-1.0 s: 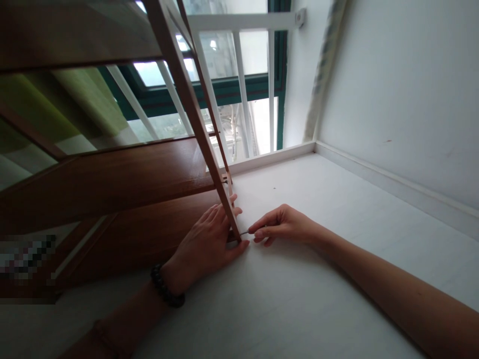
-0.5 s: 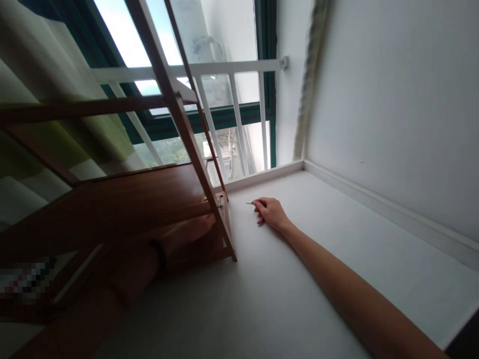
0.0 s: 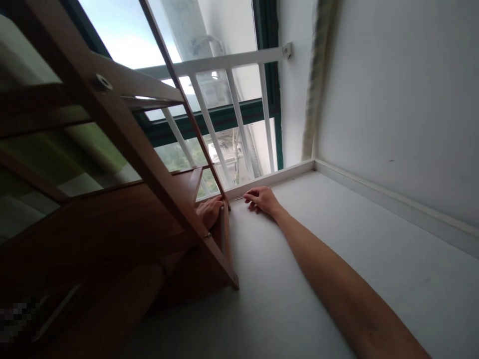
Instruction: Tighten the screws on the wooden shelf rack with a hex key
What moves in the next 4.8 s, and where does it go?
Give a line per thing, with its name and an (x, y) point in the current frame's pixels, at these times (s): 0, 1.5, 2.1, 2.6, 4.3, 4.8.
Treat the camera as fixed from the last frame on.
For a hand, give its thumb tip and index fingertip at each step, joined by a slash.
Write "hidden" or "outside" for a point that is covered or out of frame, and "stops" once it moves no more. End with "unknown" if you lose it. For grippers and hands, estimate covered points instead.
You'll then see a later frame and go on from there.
small metal hex key: (241, 198) (235, 200) (236, 204) (236, 201) (245, 202) (228, 153)
left hand: (221, 203)/(228, 205) (230, 207)/(227, 209) stops
right hand: (242, 197)/(244, 199) (239, 196)/(241, 196) (237, 203)/(239, 204) (237, 198)/(238, 201) (249, 201)/(250, 200) (234, 153)/(235, 154)

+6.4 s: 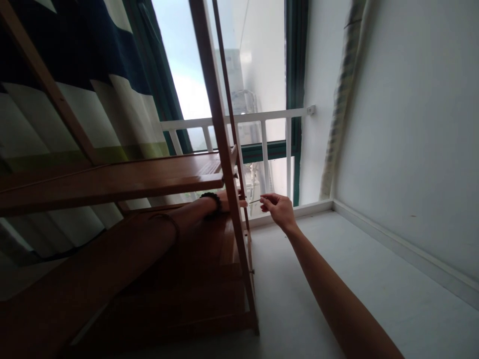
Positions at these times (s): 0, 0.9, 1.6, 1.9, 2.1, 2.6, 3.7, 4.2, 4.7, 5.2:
right hand: (260, 198)/(259, 197) (258, 192)/(256, 191) (259, 195)/(255, 192) (258, 195)/(254, 192) (256, 194)/(253, 191) (259, 188)/(256, 194) (258, 190)/(261, 202) (260, 194)/(258, 192) (258, 188)/(259, 196) (260, 194)/(258, 188)

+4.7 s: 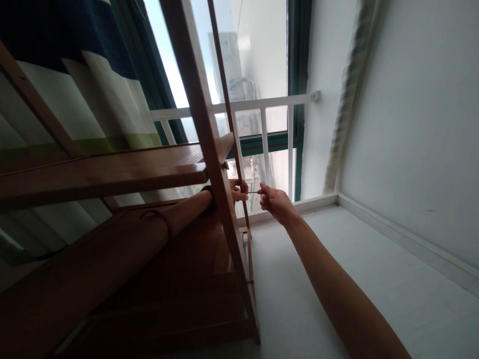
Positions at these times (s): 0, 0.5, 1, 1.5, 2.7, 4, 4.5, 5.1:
right hand: (258, 182)/(258, 191) (260, 188)/(258, 182) (258, 187)/(260, 199) (262, 193)/(258, 186) (260, 187)/(260, 194) stops

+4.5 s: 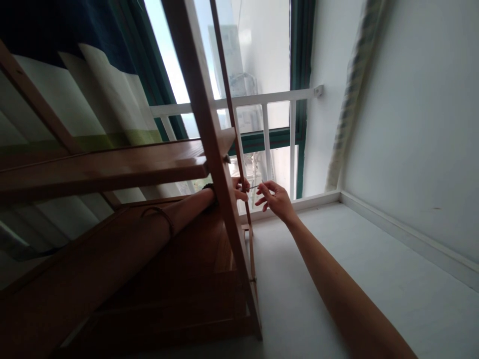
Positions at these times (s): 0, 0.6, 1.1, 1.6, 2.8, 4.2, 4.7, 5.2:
small metal hex key: (255, 186) (256, 188) (255, 187) (255, 190) (255, 188) (277, 256) (271, 272) (275, 268)
left hand: (249, 201)/(248, 192) (249, 200)/(248, 191) (251, 194)/(250, 191) (250, 198)/(249, 192) (249, 200)/(249, 192) (245, 299)/(251, 288) (245, 289)/(247, 282) (253, 281)/(250, 279)
right hand: (259, 185)/(259, 190) (259, 183)/(263, 197) (263, 191)/(259, 183) (261, 178)/(261, 188) (262, 188)/(259, 186) (283, 254)/(288, 252) (291, 280)/(301, 264) (296, 277)/(304, 260)

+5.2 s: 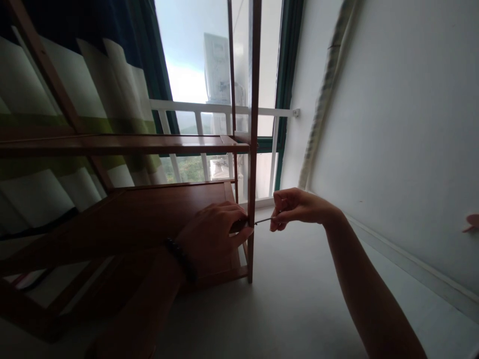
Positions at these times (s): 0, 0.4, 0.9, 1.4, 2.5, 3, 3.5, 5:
left hand: (251, 228)/(248, 231) (251, 228)/(247, 232) (251, 229)/(246, 231) (251, 230)/(246, 232) (249, 229)/(244, 233) (250, 229)/(245, 232) (260, 222)/(255, 212) (258, 223)/(256, 208)
right hand: (277, 222)/(282, 216) (280, 222)/(285, 216) (277, 221)/(281, 216) (273, 226)/(270, 227) (270, 226)/(270, 224) (267, 227)/(266, 230) (266, 229)/(267, 225) (275, 224)/(279, 233)

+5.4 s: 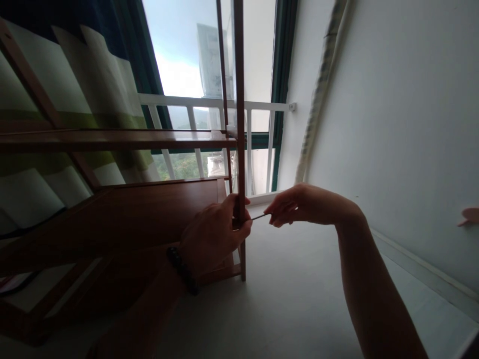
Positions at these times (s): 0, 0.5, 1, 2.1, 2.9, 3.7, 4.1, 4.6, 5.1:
left hand: (250, 219)/(249, 207) (250, 221)/(250, 206) (249, 226)/(248, 206) (237, 223)/(238, 229) (243, 230)/(243, 229) (244, 231)/(242, 229) (244, 230)/(242, 230) (244, 231)/(240, 230) (244, 231)/(239, 232)
right hand: (276, 226)/(266, 219) (263, 215)/(268, 222) (267, 221)/(273, 231) (270, 217)/(267, 223) (270, 224)/(264, 218) (268, 232)/(261, 224) (262, 222)/(259, 228) (276, 238)/(265, 224) (260, 212)/(272, 228)

